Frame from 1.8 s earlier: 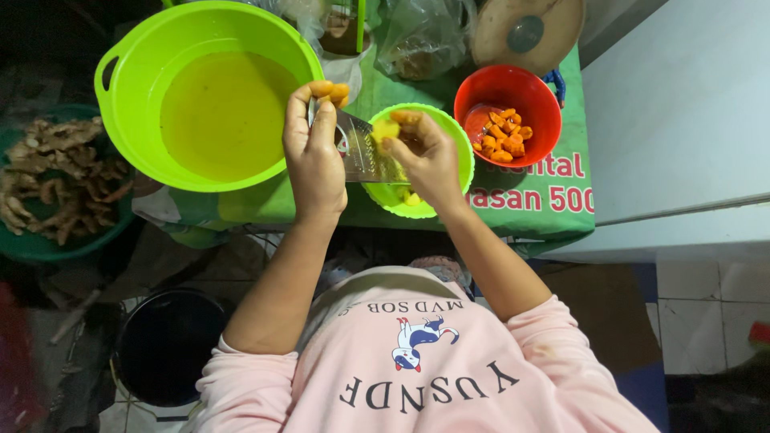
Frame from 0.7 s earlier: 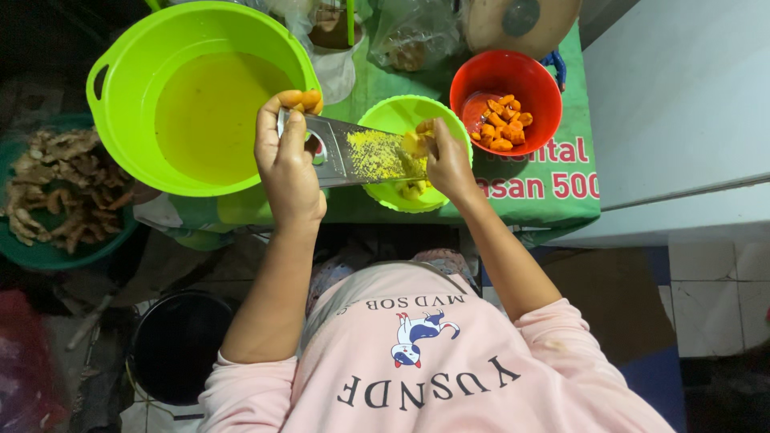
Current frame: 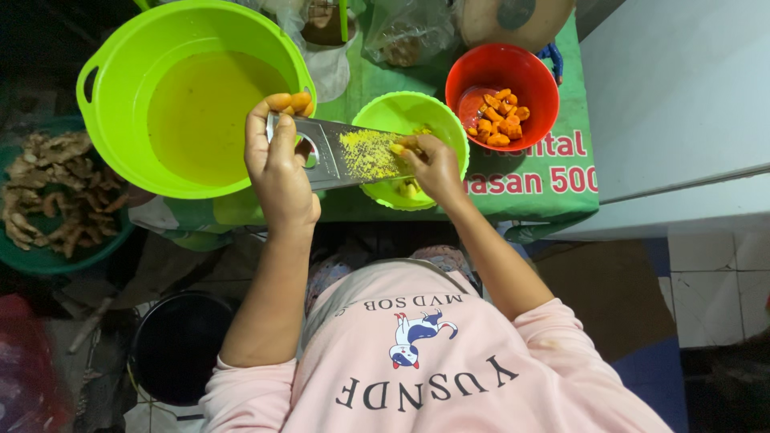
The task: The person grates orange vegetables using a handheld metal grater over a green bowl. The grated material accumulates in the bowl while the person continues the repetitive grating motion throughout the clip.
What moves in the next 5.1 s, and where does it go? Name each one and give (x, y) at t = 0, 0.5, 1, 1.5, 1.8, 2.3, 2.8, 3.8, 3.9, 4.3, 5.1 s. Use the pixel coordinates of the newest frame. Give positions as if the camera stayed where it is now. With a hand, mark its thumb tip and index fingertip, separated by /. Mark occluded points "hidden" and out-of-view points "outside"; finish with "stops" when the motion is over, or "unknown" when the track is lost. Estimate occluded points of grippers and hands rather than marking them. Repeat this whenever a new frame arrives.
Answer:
single orange turmeric root: (399, 149) (401, 146) (403, 146) (397, 150) (368, 158) (402, 154) (344, 157) (392, 154) (364, 161) (401, 151) (347, 162)
left hand: (285, 117)/(286, 100) (285, 115)/(284, 96) (277, 114)/(279, 99) (275, 116)/(276, 101) (274, 117)/(274, 100) (264, 113)/(267, 99) (246, 109)/(275, 102) (257, 114)/(283, 105) stops
right hand: (401, 149)/(402, 140) (399, 148)/(401, 140) (399, 146)/(402, 139) (398, 153)/(400, 146) (382, 165)/(379, 159) (404, 161)/(408, 153) (358, 172)/(353, 158) (390, 152)/(391, 146) (369, 169)/(367, 159) (400, 151)/(400, 141) (361, 173)/(357, 164)

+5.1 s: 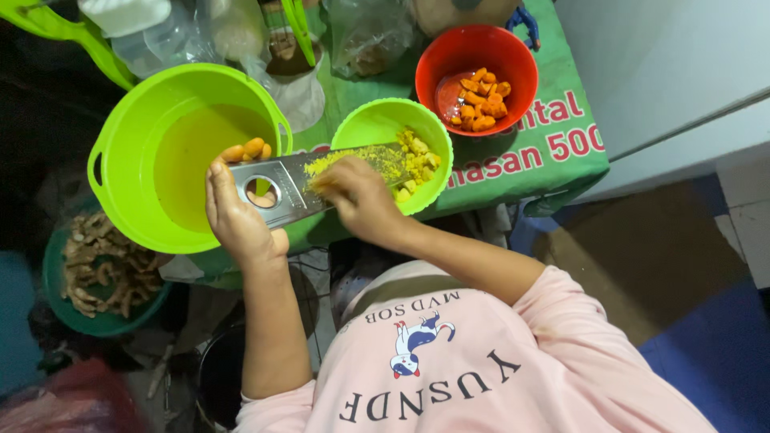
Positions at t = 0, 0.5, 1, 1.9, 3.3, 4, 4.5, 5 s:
single orange turmeric root: (320, 185) (357, 162) (376, 153) (313, 184) (357, 155) (374, 151) (370, 153) (338, 159)
right hand: (337, 192)/(330, 185) (357, 163)/(355, 157) (375, 154)/(377, 149) (329, 194)/(322, 185) (358, 156)/(359, 150) (372, 152)/(372, 146) (367, 154)/(366, 150) (343, 167)/(340, 160)

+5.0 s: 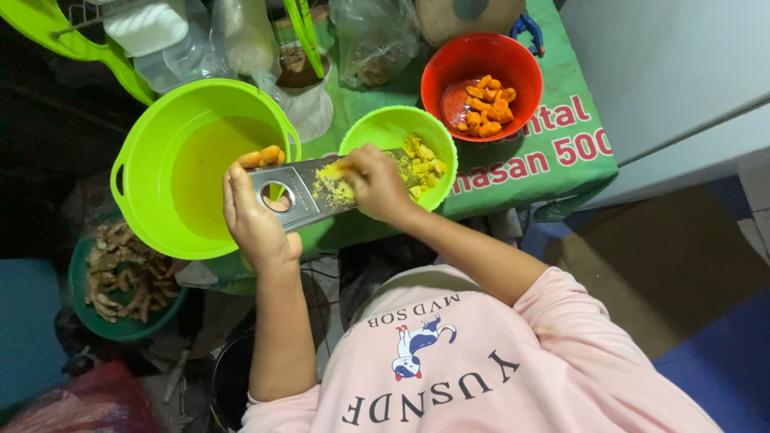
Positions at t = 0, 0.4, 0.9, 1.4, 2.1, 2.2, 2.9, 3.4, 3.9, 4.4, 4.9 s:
flat metal grater: (320, 188) (320, 187) (325, 187) (324, 181) (315, 183) (315, 184) (332, 180) (326, 182) (316, 190) (305, 199) (301, 204)
single orange turmeric root: (343, 167) (343, 173) (381, 158) (346, 186) (329, 178) (327, 176) (402, 126) (372, 166) (384, 161) (379, 166) (367, 171)
handful of orange turmeric pieces: (262, 156) (263, 158) (265, 157) (271, 150) (270, 155) (269, 156) (270, 153) (269, 153) (257, 160) (249, 169) (248, 172)
left hand: (231, 169)/(255, 157) (230, 169)/(253, 154) (240, 167)/(256, 154) (250, 162)/(260, 148) (249, 165)/(260, 153) (248, 165)/(261, 153) (252, 163)/(261, 152) (255, 164)/(262, 153) (241, 169)/(251, 159) (237, 176)/(251, 167) (236, 179)/(249, 170)
right hand: (348, 174)/(345, 167) (351, 180)/(347, 176) (376, 160)/(380, 155) (343, 195)/(344, 188) (336, 194)/(332, 182) (336, 187)/(330, 178) (403, 140)/(400, 130) (370, 169)/(363, 156) (379, 167)/(377, 158) (377, 171)/(371, 161) (370, 176)/(360, 169)

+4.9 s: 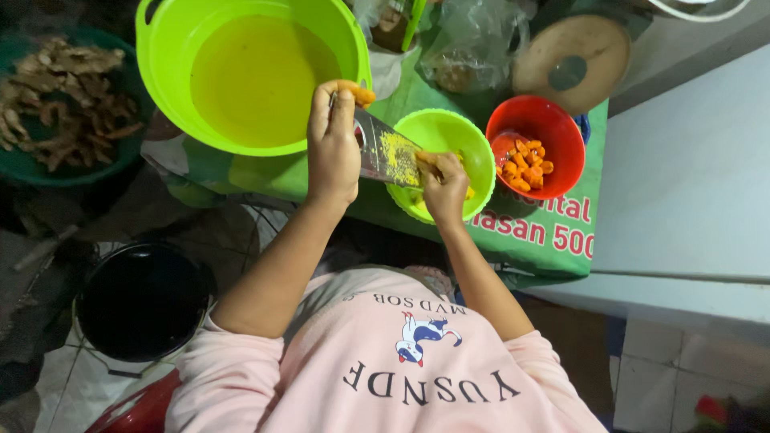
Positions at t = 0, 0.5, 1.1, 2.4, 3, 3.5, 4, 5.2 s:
flat metal grater: (385, 153) (384, 153) (389, 151) (400, 154) (399, 153) (399, 154) (398, 151) (408, 152)
single orange turmeric root: (425, 158) (422, 155) (431, 155) (439, 154) (435, 151) (440, 158) stops
handful of orange turmeric pieces: (357, 93) (361, 93) (365, 91) (373, 92) (372, 93) (371, 93) (370, 91) (387, 86)
left hand: (344, 91)/(358, 91) (348, 92)/(362, 95) (350, 91)/(365, 92) (359, 93)/(374, 94) (358, 93)/(373, 94) (357, 93)/(372, 94) (355, 92)/(372, 94) (377, 89)/(387, 88)
right hand: (423, 164)/(421, 153) (418, 163)/(417, 153) (424, 161)/(425, 151) (435, 158)/(435, 151) (430, 155)/(430, 149) (436, 158)/(437, 152) (437, 156)/(437, 149) (431, 161)/(430, 158)

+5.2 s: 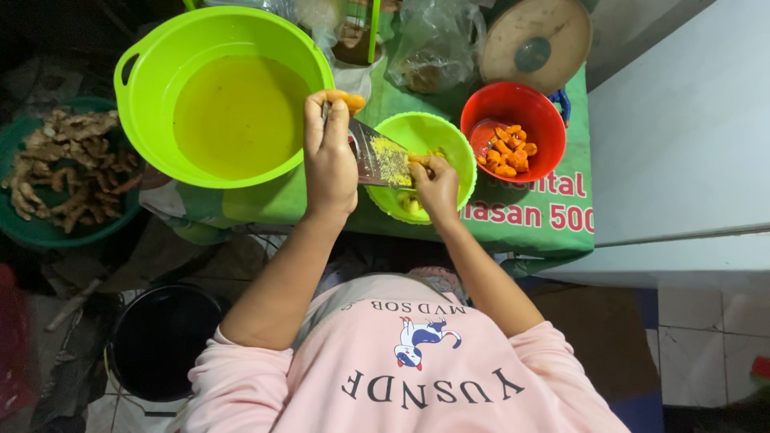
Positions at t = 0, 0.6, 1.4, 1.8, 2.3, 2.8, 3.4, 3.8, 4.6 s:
single orange turmeric root: (417, 160) (390, 149) (424, 156) (390, 154) (381, 153) (402, 153) (408, 154) (418, 156) (420, 162)
left hand: (338, 104)/(347, 101) (330, 103)/(339, 98) (324, 108)/(334, 104) (324, 108)/(336, 103) (322, 109)/(332, 103) (326, 111)/(335, 103) (326, 110)/(334, 103) (320, 113)/(330, 106) (331, 109)/(341, 104)
right hand: (412, 163)/(412, 159) (391, 163)/(387, 152) (417, 156)/(416, 151) (392, 169)/(389, 162) (386, 167)/(381, 159) (399, 158)/(398, 153) (405, 158)/(403, 152) (412, 160)/(412, 156) (415, 166)/(414, 161)

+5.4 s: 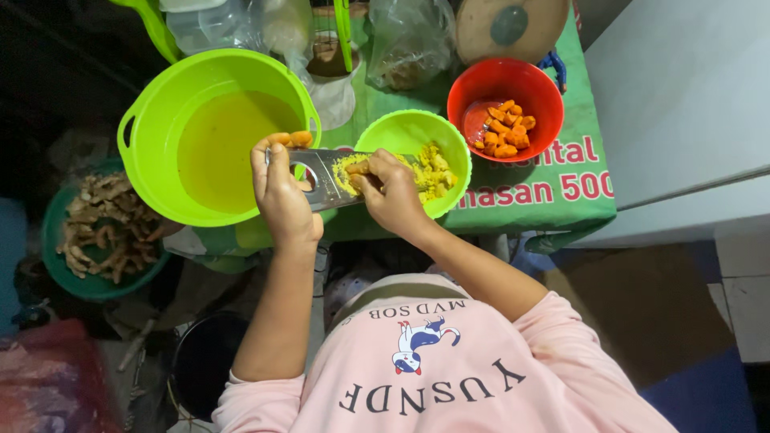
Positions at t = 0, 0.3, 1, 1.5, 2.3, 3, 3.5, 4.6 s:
single orange turmeric root: (357, 168) (402, 161) (399, 159) (397, 160) (395, 162) (368, 166) (389, 169) (405, 163)
right hand: (365, 184)/(361, 177) (396, 164)/(398, 160) (394, 161)/(395, 158) (393, 161)/(393, 156) (389, 167)/(389, 163) (374, 180)/(373, 174) (386, 172)/(387, 168) (404, 167)/(407, 164)

